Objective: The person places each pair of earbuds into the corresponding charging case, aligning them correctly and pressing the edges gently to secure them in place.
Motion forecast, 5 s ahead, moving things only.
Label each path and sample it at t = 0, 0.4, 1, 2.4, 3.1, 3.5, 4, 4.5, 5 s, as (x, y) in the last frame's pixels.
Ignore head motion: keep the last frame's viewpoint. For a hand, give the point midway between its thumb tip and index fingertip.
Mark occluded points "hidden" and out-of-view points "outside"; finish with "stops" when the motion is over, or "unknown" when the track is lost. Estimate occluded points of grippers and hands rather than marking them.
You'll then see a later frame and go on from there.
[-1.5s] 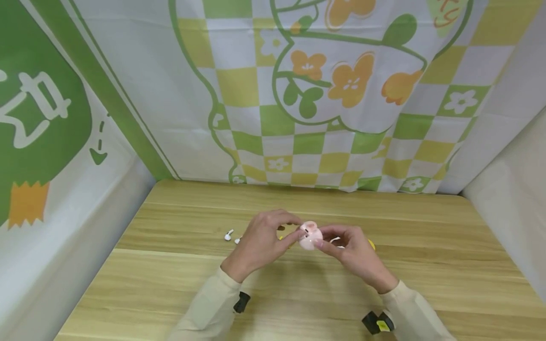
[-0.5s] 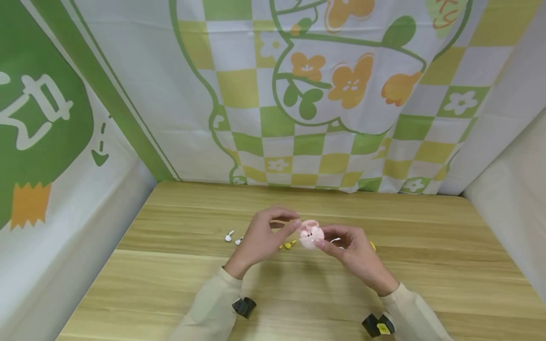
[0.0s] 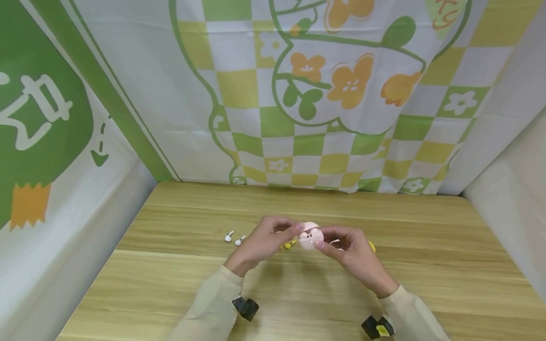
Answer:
pink round charging case: (311, 236) (312, 235) (314, 236) (403, 238) stops
white round charging case: (335, 242) (335, 242) (335, 242) (335, 242) (335, 242) (335, 242) (338, 245) (329, 247) (315, 253)
left hand: (297, 228) (300, 233) (303, 234) (231, 216) (226, 216) (223, 216) (225, 221) (262, 231) (298, 245)
right hand: (305, 237) (306, 235) (303, 237) (388, 236) (378, 233) (343, 239) (328, 244) (319, 247) (305, 253)

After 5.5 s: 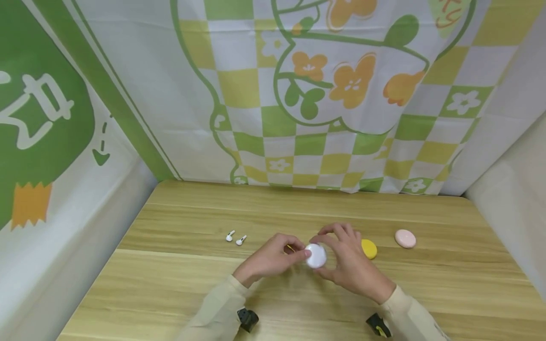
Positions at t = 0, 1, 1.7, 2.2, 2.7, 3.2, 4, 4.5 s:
white round charging case: (316, 255) (316, 236) (313, 240) stops
left hand: (301, 252) (301, 237) (300, 234) (300, 233) (298, 232) (298, 233) (300, 241) (298, 237)
right hand: (305, 255) (309, 239) (308, 239) (307, 240) stops

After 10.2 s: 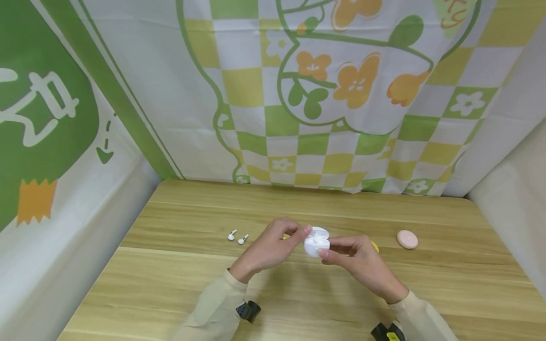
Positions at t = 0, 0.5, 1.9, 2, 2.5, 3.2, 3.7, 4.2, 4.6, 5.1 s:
white round charging case: (317, 242) (320, 240) (326, 239) stops
left hand: (303, 234) (282, 226) (228, 224) (227, 225) (225, 226) (226, 229) (227, 231) (225, 235) stops
right hand: (309, 246) (313, 245) (319, 242) stops

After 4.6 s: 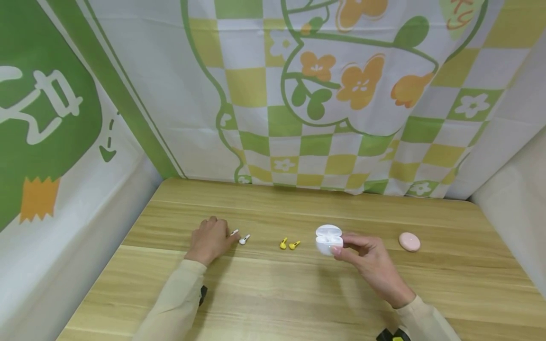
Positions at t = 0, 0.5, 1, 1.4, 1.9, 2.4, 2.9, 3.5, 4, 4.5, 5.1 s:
white round charging case: (329, 241) (329, 240) (329, 240) (329, 240) (328, 241) (328, 241) (325, 240) (321, 240) (319, 237) (318, 234) (317, 231)
white earbud: (234, 233) (234, 233) (233, 232) (233, 232) (235, 229) (247, 226) (269, 224) (298, 229) (306, 228) (310, 228) (310, 226)
left hand: (228, 236) (227, 236) (226, 236) (226, 236) (227, 232) (236, 229) (258, 225) (287, 229) (295, 229) stops
right hand: (321, 244) (322, 244) (322, 244) (322, 244) (320, 245) (320, 245) (317, 244) (314, 243) (311, 239) (310, 237) (310, 233)

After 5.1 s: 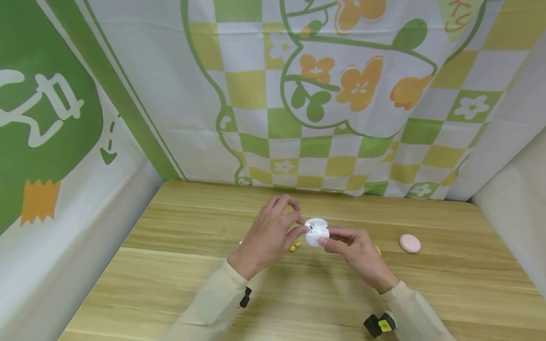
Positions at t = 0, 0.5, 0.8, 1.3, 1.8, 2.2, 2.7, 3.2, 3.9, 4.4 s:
left hand: (298, 227) (298, 225) (298, 224) (298, 227) (284, 225) (256, 225) (240, 236) (240, 244) stops

